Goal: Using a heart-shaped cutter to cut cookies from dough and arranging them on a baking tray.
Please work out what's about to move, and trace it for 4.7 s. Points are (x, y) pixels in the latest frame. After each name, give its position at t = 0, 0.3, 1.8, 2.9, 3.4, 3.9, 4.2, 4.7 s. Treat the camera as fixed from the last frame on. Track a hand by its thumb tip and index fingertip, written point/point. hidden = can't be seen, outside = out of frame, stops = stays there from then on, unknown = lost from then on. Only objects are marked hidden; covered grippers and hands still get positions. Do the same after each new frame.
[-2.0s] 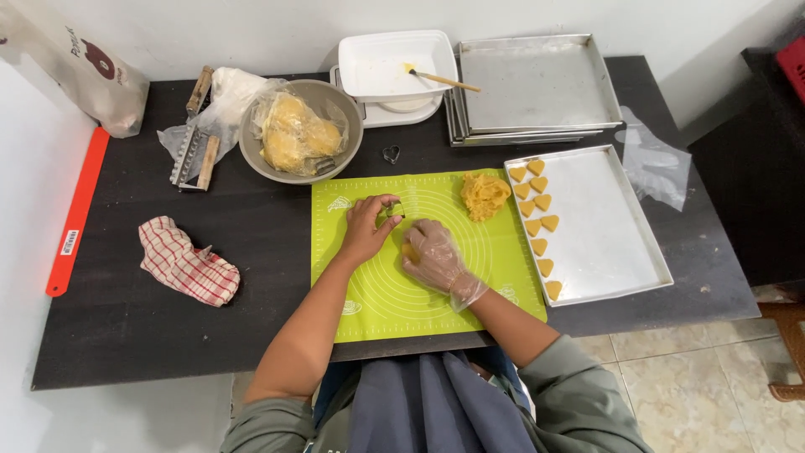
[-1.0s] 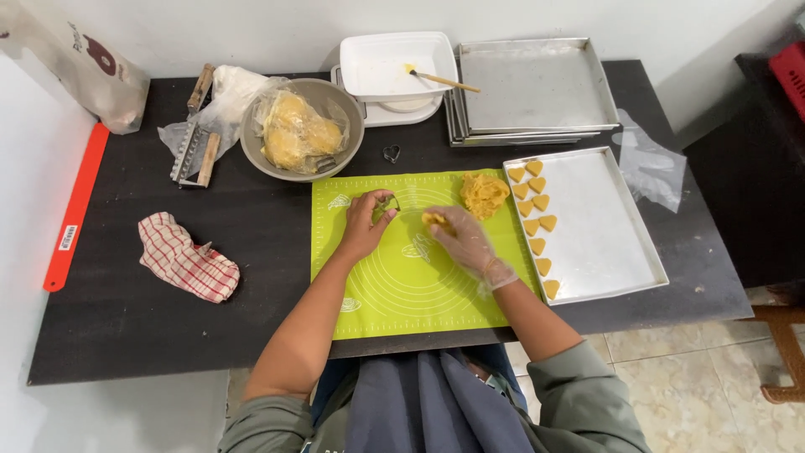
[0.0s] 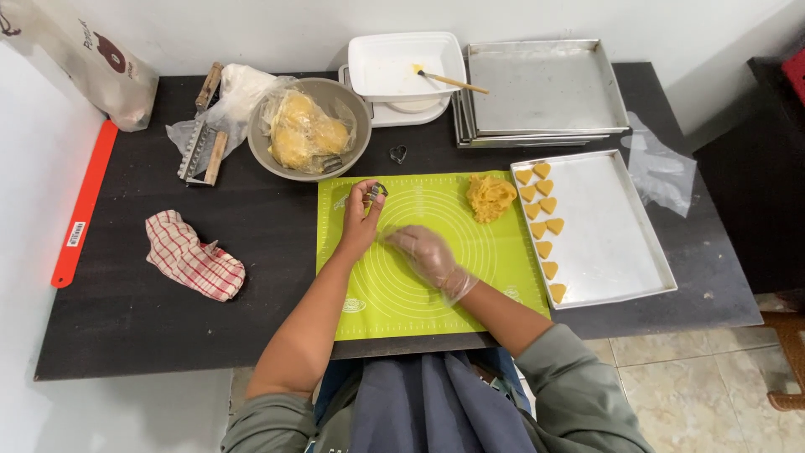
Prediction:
metal heart-shaped cookie cutter: (376, 191) (375, 192) (370, 188) (362, 183) (361, 182) (350, 181) stops
small piece of yellow dough: (432, 227) (430, 228) hidden (432, 245) (420, 247) stops
left hand: (380, 195)/(376, 183) (380, 196)/(375, 184) (371, 193)/(371, 181) (359, 190)/(362, 180) (358, 189)/(362, 181) (345, 185)/(352, 180) stops
right hand: (388, 246)/(384, 241) (412, 221)/(418, 231) (424, 241)/(429, 218) (424, 251)/(416, 233) (415, 230)/(409, 210) (376, 224)/(374, 199) (374, 233)/(371, 201) (363, 224)/(363, 190)

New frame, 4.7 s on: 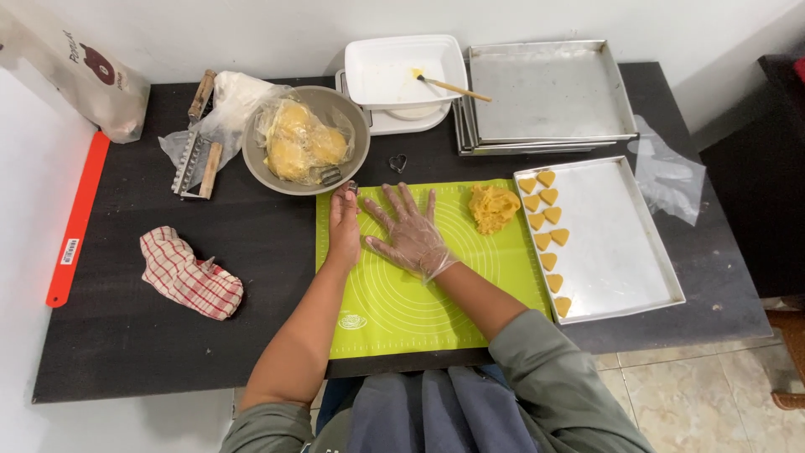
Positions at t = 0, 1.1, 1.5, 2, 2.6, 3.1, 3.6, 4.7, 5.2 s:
metal heart-shaped cookie cutter: (351, 187) (353, 188) (353, 191) (356, 191) (358, 193) (420, 242) stops
left hand: (348, 192)/(353, 188) (350, 195)/(355, 188) (351, 195)/(355, 188) (353, 196)/(355, 187) (356, 199)/(358, 189) (428, 252)/(429, 233) (424, 253)/(428, 238) (412, 244)/(410, 242) (417, 252)/(414, 240)
right hand: (365, 238)/(364, 202) (374, 264)/(370, 222) (406, 228)/(401, 206) (428, 254)/(421, 240) (426, 281)/(419, 270) (444, 237)/(441, 228) (443, 241)/(440, 231) (427, 253)/(436, 244) (426, 255)/(430, 238)

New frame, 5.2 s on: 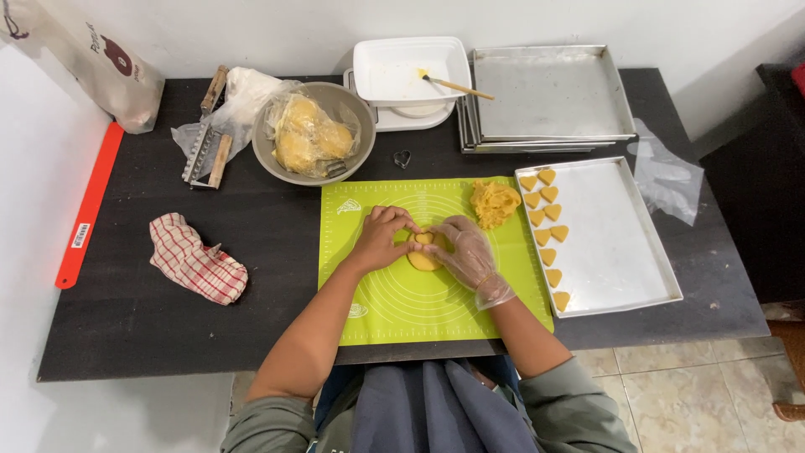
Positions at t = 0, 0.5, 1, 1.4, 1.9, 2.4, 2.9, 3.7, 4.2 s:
left hand: (418, 246)/(415, 234) (421, 258)/(417, 236) (419, 253)/(415, 240) (421, 255)/(429, 228) (426, 255)/(434, 240) (423, 255)/(435, 241) (423, 256)/(437, 235) stops

